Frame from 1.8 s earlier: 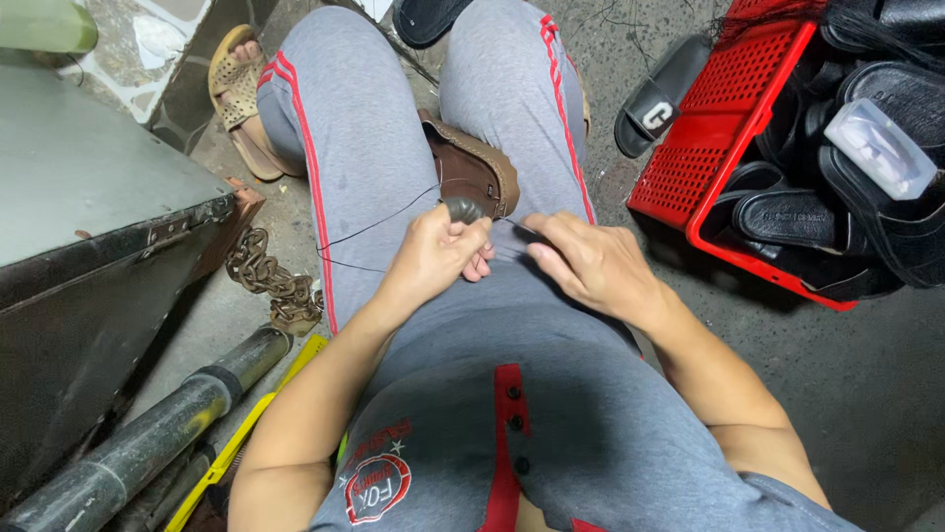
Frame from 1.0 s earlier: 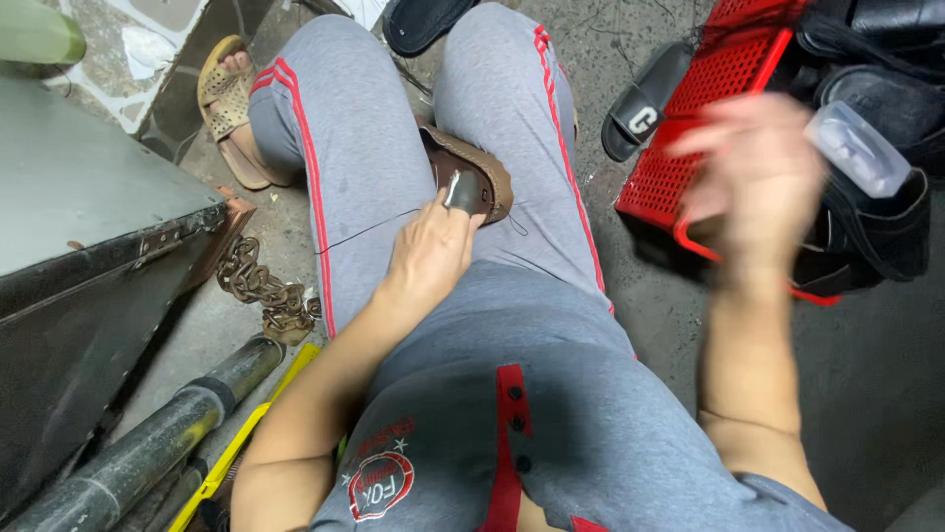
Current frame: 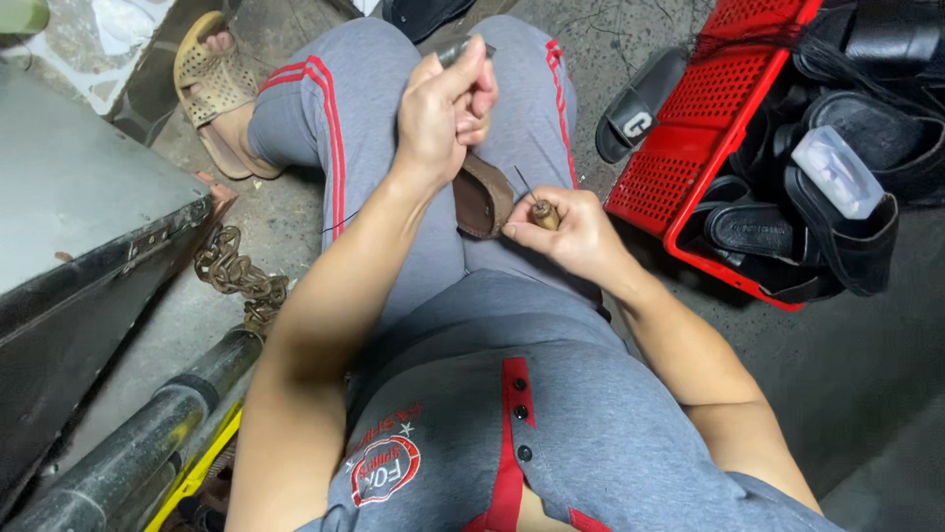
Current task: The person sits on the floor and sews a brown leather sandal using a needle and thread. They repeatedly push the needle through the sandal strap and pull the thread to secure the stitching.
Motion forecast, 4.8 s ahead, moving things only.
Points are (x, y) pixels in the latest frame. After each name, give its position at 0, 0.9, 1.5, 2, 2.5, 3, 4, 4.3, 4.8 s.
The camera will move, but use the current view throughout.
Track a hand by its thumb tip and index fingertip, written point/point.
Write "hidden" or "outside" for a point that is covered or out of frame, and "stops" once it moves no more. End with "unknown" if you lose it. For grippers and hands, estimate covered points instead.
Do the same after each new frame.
brown leather sandal: (478, 198) (479, 189) (483, 206) (474, 209) (467, 195) (478, 186) (477, 186) (475, 179) (439, 186)
wooden-handled sewing awl: (543, 213) hidden hidden (543, 242) (536, 260) (547, 244) (555, 260) (569, 247) (595, 241)
black sewing thread: (343, 225) (398, 220) (336, 211) (330, 218) (357, 225) (364, 237) (389, 236) (385, 227) (548, 211)
left hand: (482, 41)/(486, 91) (328, 172)/(287, 145) (509, 204)/(471, 193) (511, 243)/(477, 223) (460, 269)/(442, 285) (486, 232)/(486, 236) (475, 270)/(462, 272) (492, 252)/(477, 245) (532, 232)/(505, 237)
right hand: (504, 230)/(519, 233) (552, 243)/(520, 218) (578, 253)/(523, 216) (534, 266)/(513, 251) (521, 271)/(501, 259) (532, 258)/(514, 243) (520, 265)/(522, 250) (530, 255)/(535, 252) (572, 208)/(575, 207)

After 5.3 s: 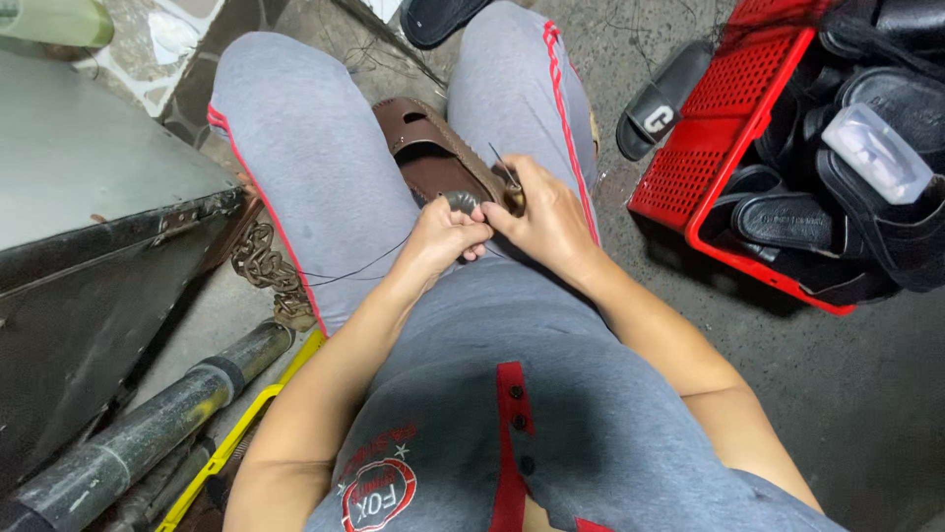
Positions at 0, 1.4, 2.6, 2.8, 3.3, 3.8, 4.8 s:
brown leather sandal: (434, 157) (486, 199) stops
wooden-handled sewing awl: (512, 192) (588, 233) (588, 236) (591, 240) (546, 274) (543, 265) (551, 232)
black sewing thread: (357, 269) (379, 245) (379, 247) (378, 249) (385, 247) (379, 251) (376, 254)
left hand: (490, 232)/(484, 220) (499, 234)/(502, 235) (500, 234)/(502, 243) (492, 236)/(496, 247) (503, 259)/(508, 265) (486, 245)/(490, 253) (487, 248)/(483, 243)
right hand: (487, 210)/(497, 162) (545, 247)/(549, 244) (553, 222)/(556, 225) (557, 228)/(557, 229) (526, 296)/(518, 254) (541, 272)/(528, 260) (527, 246)/(526, 226)

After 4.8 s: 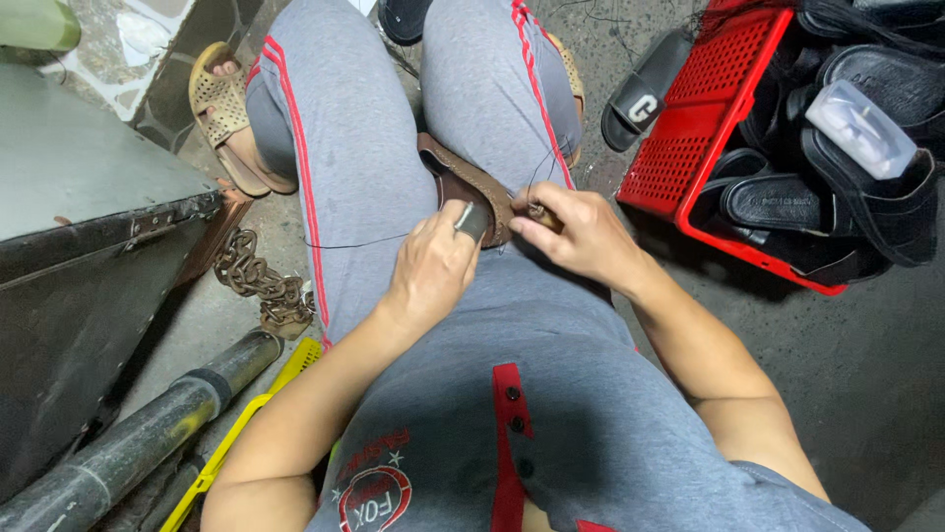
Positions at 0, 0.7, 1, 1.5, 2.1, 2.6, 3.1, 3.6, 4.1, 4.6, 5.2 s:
brown leather sandal: (468, 186) (470, 191) (472, 190) (469, 190) (476, 190) (479, 211) (478, 195) (480, 218) (480, 215) (473, 186) (471, 188)
wooden-handled sewing awl: (540, 214) (549, 207) (552, 214) (552, 213) (551, 217) (552, 217) (554, 209) (553, 205) (545, 205) (595, 207) hidden
black sewing thread: (360, 244) (393, 190) (343, 241) (320, 240) (547, 181) (540, 172) (516, 196) (527, 186) (523, 174) (446, 196) (366, 219)
left hand: (476, 234)/(471, 230) (332, 184)/(332, 146) (478, 248)/(443, 265) (375, 213)/(413, 263) (479, 260)/(468, 270) (457, 119)/(480, 178) (485, 266)/(450, 258) (506, 160)/(496, 207) (475, 112)/(468, 168) (399, 206)/(407, 218) (253, 204)/(215, 219)
right hand: (517, 230)/(515, 209) (523, 229)/(523, 222) (523, 243)/(523, 233) (515, 236)/(517, 229) (515, 238)/(517, 233) (515, 234)/(515, 230) (518, 230)/(518, 228) (516, 225)/(516, 222) (506, 228)/(508, 225) (579, 186)/(552, 166) (544, 245)/(514, 206)

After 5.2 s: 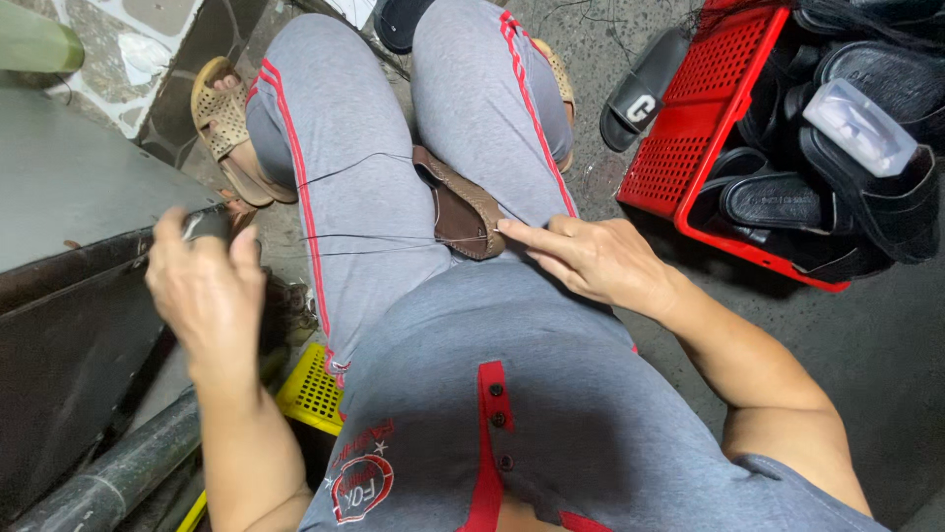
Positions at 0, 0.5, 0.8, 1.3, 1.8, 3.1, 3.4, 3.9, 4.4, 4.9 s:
brown leather sandal: (462, 207) (471, 223) (468, 225) (465, 226) (457, 209) (466, 207) stops
wooden-handled sewing awl: hidden hidden hidden (529, 239) (545, 250) (577, 254) (564, 267) (537, 299) (559, 256) (527, 266)
black sewing thread: (362, 238) (340, 238) (331, 239) (338, 175) (345, 275) (362, 267) (355, 271) stops
left hand: (251, 229)/(213, 245) (484, 224)/(473, 207) (490, 221)/(481, 204) (489, 225)/(472, 217) (484, 282)/(490, 281) (476, 275)/(468, 274) (475, 273)/(471, 280) (501, 267)/(490, 274) (508, 262)/(484, 277) (482, 259)/(488, 266)
right hand: (537, 260)/(505, 223) (552, 248)/(506, 230) (563, 260)/(507, 230) (523, 258)/(501, 245) (537, 262)/(512, 248) (538, 264)/(536, 252) (523, 281)/(528, 277) (515, 315)/(507, 291) (551, 267)/(536, 250) (529, 281)/(523, 266)

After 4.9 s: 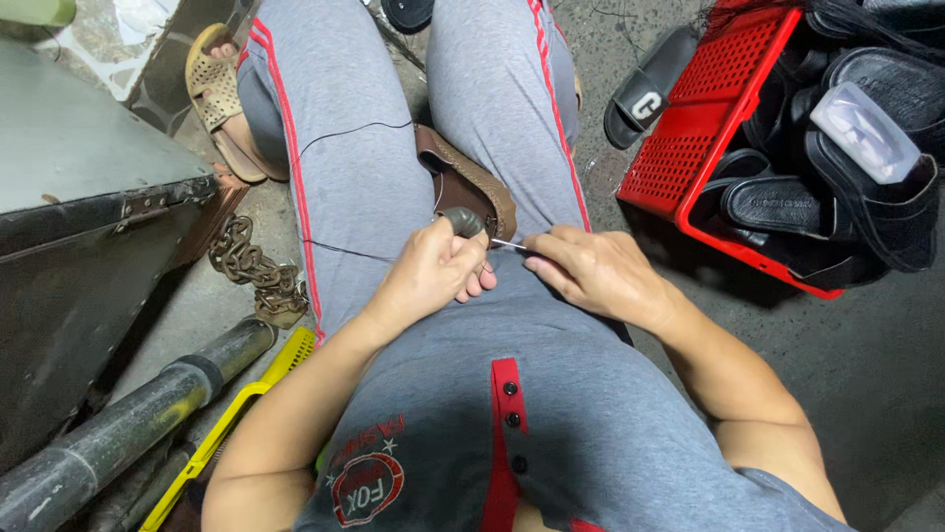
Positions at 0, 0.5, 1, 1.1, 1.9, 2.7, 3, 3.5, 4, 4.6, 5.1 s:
brown leather sandal: (468, 182) (470, 186) (467, 197) (463, 199) (453, 199) (455, 180) (455, 180) (470, 185) (473, 191) (466, 174) (463, 174)
wooden-handled sewing awl: (529, 250) (841, 169) (547, 213) (546, 212) (513, 214) (556, 227) hidden hidden hidden hidden hidden
black sewing thread: (351, 251) (353, 133) (357, 136) (335, 144) hidden (349, 158) (369, 151) (347, 152) (339, 209) (341, 211) (346, 241)
left hand: (482, 241)/(488, 249) (484, 244)/(457, 246) (458, 200)/(466, 205) (399, 123)/(420, 151) (381, 99)/(401, 149) (433, 262)/(418, 272) (385, 189)/(390, 212) (461, 196)/(452, 192) (500, 214)/(481, 202) (491, 235)/(471, 241) (499, 260)/(504, 256)
right hand: (530, 265)/(524, 251) (941, 70)/(908, 50) (524, 232)/(520, 225) (515, 241)/(513, 235) (492, 231)/(488, 186) (525, 257)/(523, 254) (544, 237)/(516, 198) (545, 249)/(510, 228) (567, 257)/(522, 231) (537, 250)/(510, 232) (541, 242)/(510, 230)

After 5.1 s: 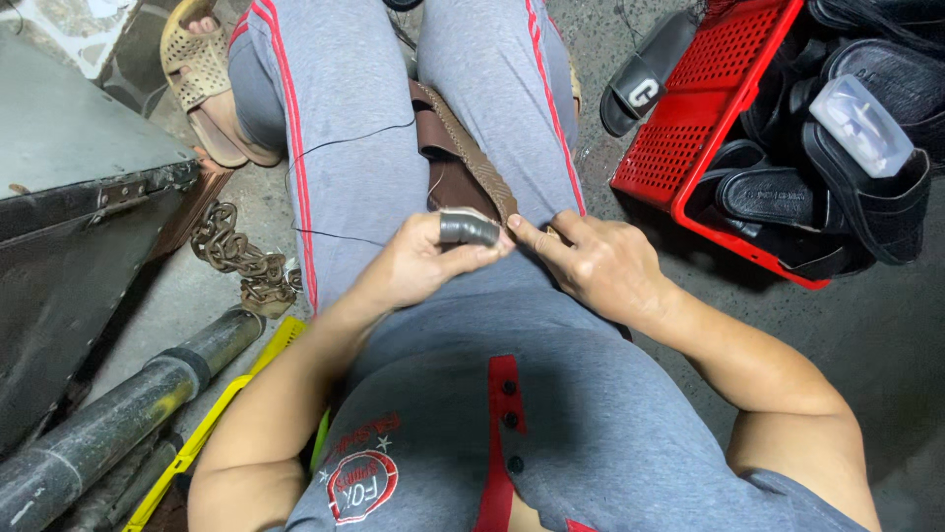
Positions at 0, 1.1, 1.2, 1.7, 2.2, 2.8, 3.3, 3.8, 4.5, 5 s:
brown leather sandal: (464, 166) (469, 168) (469, 167) (467, 164) (470, 167) (468, 171) (472, 196) (472, 182) (462, 169) (469, 178)
wooden-handled sewing awl: hidden (577, 248) (566, 244) (540, 254) (697, 198) (550, 223) (557, 208) (554, 206) (564, 209) (573, 212)
black sewing thread: (343, 236) (368, 218) (368, 218) (363, 218) (355, 219) (346, 218) (540, 151) (540, 148) (374, 214) (328, 184)
left hand: (502, 257)/(507, 252) (488, 250)/(478, 241) (483, 252)/(478, 250) (492, 241)/(487, 244) (473, 228)/(480, 237) (483, 236)/(489, 235) (438, 81)/(446, 111) outside/(474, 14) (242, 162)/(198, 171) (491, 199)/(477, 185)
right hand: (544, 237)/(512, 225) (540, 259)/(538, 237) (530, 252)/(531, 245) (534, 269)/(524, 246) (712, 125)/(689, 135) (525, 236)/(524, 224) (524, 238)/(521, 235) (515, 231)/(527, 236) (551, 252)/(518, 216) (564, 238)/(514, 216)

